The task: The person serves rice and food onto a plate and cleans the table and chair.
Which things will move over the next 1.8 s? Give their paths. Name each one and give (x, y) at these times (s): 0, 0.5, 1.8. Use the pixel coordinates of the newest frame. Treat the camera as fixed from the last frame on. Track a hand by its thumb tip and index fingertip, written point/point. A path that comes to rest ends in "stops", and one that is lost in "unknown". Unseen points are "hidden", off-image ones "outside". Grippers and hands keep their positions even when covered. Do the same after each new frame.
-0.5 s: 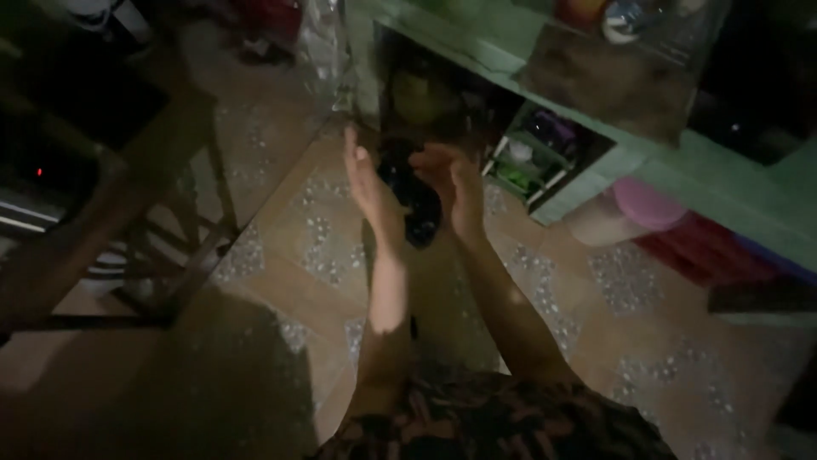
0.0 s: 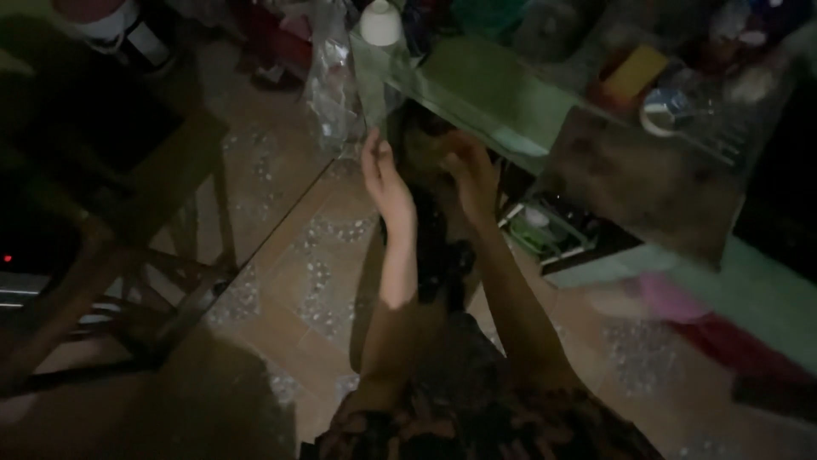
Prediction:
small white bowl: (380, 24) (380, 24) (387, 50)
left hand: (380, 147)/(375, 128) (387, 77)/(374, 62) (391, 48)/(366, 68)
right hand: (451, 152)/(450, 130) (431, 57)/(436, 36) (394, 49)/(391, 39)

